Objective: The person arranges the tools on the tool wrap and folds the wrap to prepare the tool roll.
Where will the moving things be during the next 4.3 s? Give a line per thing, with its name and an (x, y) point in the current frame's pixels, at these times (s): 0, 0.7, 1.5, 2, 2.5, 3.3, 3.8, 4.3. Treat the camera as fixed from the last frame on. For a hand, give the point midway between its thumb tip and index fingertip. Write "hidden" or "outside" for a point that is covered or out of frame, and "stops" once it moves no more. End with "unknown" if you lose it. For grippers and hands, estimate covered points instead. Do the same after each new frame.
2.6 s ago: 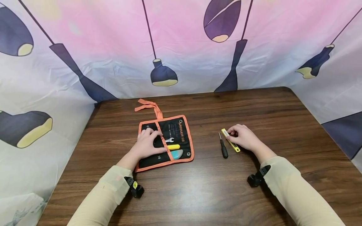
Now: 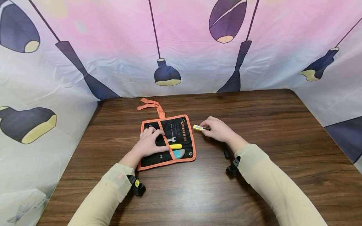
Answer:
yellow utility knife: (203, 129) (190, 132) (178, 134) (175, 134) (176, 134) (177, 133) (177, 131) (176, 131)
right hand: (197, 129) (184, 133) (172, 135) (170, 135) (172, 134) (183, 132) (181, 130) (179, 127)

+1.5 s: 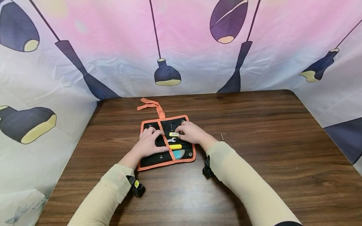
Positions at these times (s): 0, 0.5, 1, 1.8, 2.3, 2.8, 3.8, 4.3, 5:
right hand: (172, 135) (169, 135) (172, 134) (183, 133) (181, 130) (179, 128) stops

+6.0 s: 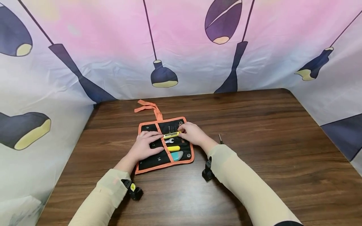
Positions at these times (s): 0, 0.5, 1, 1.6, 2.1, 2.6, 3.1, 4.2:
yellow utility knife: (173, 135) (173, 135) (171, 135) (169, 136) (166, 136) stops
right hand: (173, 133) (177, 134) (174, 135) (169, 136) (164, 137) stops

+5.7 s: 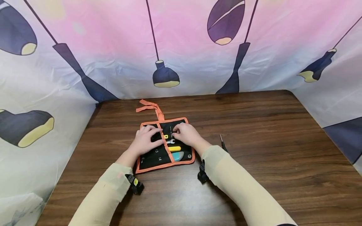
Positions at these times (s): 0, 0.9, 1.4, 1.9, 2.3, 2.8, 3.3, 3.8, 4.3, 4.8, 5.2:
black-handled screwdriver: (223, 145) (223, 145) (223, 145) (223, 145) (223, 145) (225, 148) (223, 143) (224, 143) (218, 135) (202, 128) (188, 128)
right hand: (168, 133) (196, 126) (209, 129) (215, 132) (218, 141) (218, 142) (218, 143) (219, 145) (215, 137) (198, 129) (185, 128)

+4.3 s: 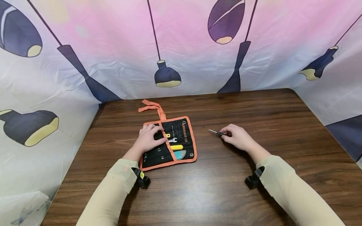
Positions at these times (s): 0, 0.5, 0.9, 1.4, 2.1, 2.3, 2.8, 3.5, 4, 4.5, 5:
black-handled screwdriver: (219, 134) (203, 126) (189, 126) (180, 129) (176, 130) (177, 130) (178, 129) (173, 129) (170, 129) stops
right hand: (217, 135) (200, 127) (187, 127) (177, 129) (172, 130) (176, 128) (181, 127) (173, 129) (168, 129) (166, 130) (169, 130)

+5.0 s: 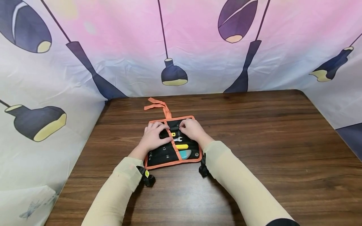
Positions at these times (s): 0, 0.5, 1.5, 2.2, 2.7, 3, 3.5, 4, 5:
black tool wrap with orange trim: (174, 141) (174, 141) (174, 141) (174, 141) (174, 141) (174, 141) (174, 141) (173, 142) (182, 144)
left hand: (166, 133) (166, 133) (166, 133) (166, 133) (166, 133) (166, 133) (166, 133) (166, 133) (175, 135)
right hand: (175, 129) (172, 129) (170, 130) (169, 130) (169, 130) (169, 130) (178, 126) (188, 126) (194, 139)

